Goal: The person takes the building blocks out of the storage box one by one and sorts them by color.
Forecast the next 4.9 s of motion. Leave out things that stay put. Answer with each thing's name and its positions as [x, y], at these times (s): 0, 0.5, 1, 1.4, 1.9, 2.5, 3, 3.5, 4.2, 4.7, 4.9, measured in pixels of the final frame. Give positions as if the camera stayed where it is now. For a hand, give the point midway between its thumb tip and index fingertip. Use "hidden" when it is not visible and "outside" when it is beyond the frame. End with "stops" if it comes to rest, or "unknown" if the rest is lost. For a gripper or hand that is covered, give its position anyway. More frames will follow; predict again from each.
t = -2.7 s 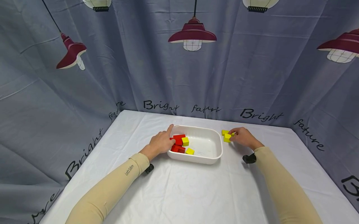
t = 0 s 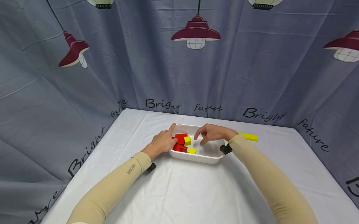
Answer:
yellow cube block: [192, 151] [192, 151] [192, 151] [191, 151] [192, 149] [197, 144] [205, 138] [215, 134] [230, 131] [238, 133] [240, 135]
right hand: [202, 142] [198, 146] [196, 150] [196, 150] [198, 149] [203, 143] [211, 138] [222, 134] [237, 131] [244, 133] [247, 135]

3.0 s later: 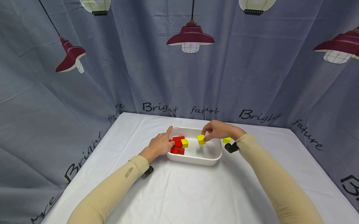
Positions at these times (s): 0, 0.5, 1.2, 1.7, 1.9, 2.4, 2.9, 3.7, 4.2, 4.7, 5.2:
yellow cube block: [201, 139] [211, 135] [226, 133] [234, 134] [236, 136] [236, 140] stops
right hand: [207, 139] [218, 135] [233, 132] [240, 134] [242, 136] [243, 139] [244, 140] [237, 135] [227, 135] [216, 136] [205, 139]

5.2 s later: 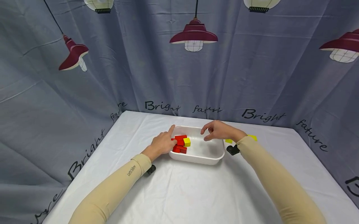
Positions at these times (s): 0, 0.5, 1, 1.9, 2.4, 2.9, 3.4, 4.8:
yellow cube block: [187, 142] [187, 142] [187, 142] [187, 142] [192, 141] [202, 138] [213, 137] [244, 135]
right hand: [207, 138] [198, 140] [193, 141] [193, 142] [197, 140] [208, 138] [220, 136] [251, 135]

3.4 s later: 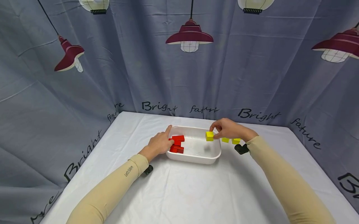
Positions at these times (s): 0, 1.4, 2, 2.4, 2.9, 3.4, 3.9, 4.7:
yellow cube block: [210, 136] [240, 134] [247, 138] [248, 141] stops
right hand: [216, 136] [247, 134] [254, 137] [255, 140] [254, 139] [246, 137] [236, 137] [218, 140]

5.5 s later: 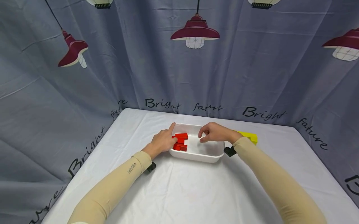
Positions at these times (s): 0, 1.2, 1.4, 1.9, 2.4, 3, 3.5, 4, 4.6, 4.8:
red rectangular block: [182, 147] [182, 147] [181, 147] [182, 146] [189, 142] [203, 134] [215, 133] [228, 135] [233, 142] [233, 146]
right hand: [204, 140] [191, 146] [191, 147] [192, 145] [199, 140] [214, 134] [226, 133] [238, 136] [244, 143] [244, 146]

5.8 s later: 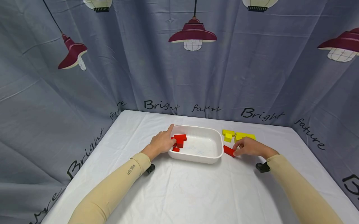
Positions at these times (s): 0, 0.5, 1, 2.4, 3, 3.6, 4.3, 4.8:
right hand: [237, 153] [238, 153] [236, 151] [210, 140] [198, 136] [192, 137] [190, 139] [190, 141]

